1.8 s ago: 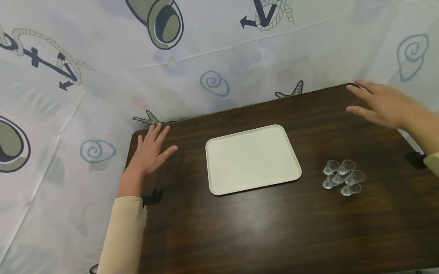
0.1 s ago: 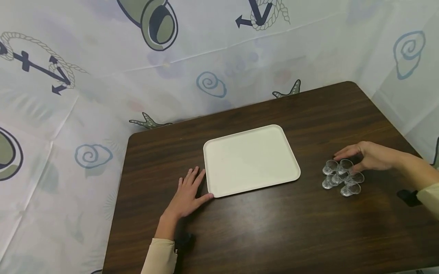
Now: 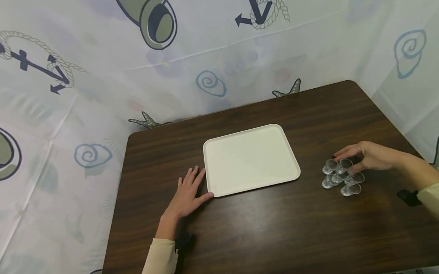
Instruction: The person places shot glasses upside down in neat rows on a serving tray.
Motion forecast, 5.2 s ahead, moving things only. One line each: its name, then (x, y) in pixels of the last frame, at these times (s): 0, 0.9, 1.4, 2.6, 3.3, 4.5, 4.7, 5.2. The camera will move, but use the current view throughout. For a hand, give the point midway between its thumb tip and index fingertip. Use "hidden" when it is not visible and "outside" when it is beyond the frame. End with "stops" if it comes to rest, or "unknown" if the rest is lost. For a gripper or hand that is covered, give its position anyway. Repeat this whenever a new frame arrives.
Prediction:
clear shot glass: (344, 166) (346, 152) (324, 129) (275, 135) (270, 134) stops
right hand: (335, 168) (337, 154) (316, 131) (271, 133) (267, 134) (261, 136) (266, 133) (307, 135)

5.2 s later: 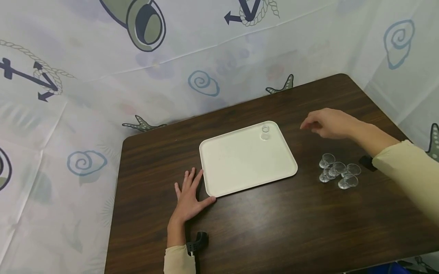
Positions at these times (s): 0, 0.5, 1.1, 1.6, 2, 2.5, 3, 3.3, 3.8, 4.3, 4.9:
clear shot glass: (327, 161) (327, 161) (325, 161) (318, 158) (317, 148) (315, 125) (297, 120) (286, 128) (275, 138) (273, 141) (274, 144)
right hand: (301, 130) (318, 156) (317, 162) (312, 160) (311, 149) (310, 127) (293, 121) (281, 129) (272, 136) (269, 138) (271, 142)

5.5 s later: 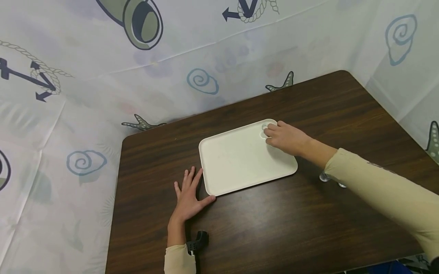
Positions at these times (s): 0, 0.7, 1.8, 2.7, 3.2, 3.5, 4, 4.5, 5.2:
clear shot glass: (351, 169) (351, 169) (351, 169) (352, 169) (356, 164) (357, 153) (351, 139) (336, 128) (308, 130)
right hand: (269, 142) (266, 141) (345, 162) (341, 174) (344, 167) (345, 158) (341, 144) (327, 131) (299, 133)

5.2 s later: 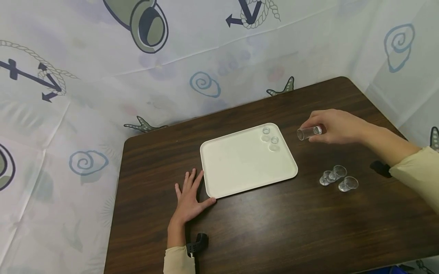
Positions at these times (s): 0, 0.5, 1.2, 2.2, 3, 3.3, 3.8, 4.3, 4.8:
clear shot glass: (309, 132) (295, 141) (284, 152) (282, 156) stops
right hand: (300, 136) (289, 145) (279, 154) (277, 156) (276, 156) (276, 154) (302, 140) (328, 155) (332, 171)

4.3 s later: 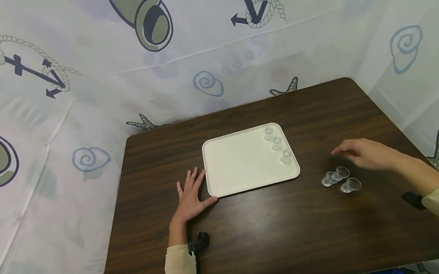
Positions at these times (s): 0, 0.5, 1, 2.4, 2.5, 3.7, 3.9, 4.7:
clear shot glass: (340, 174) (340, 174) (340, 174) (339, 160) (337, 152) (276, 130) (270, 133) (260, 140)
right hand: (331, 156) (335, 172) (332, 173) (328, 162) (327, 155) (270, 131) (265, 134) (255, 140)

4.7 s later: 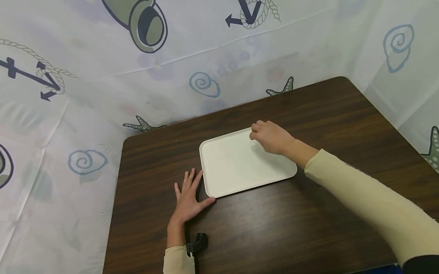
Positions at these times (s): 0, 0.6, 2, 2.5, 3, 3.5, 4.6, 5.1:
clear shot glass: (325, 178) (325, 178) (325, 178) (325, 178) (325, 178) (325, 178) (322, 175) (321, 161)
right hand: (251, 140) (251, 144) (249, 141) (262, 134) (299, 142) (320, 170) (314, 178) (313, 164)

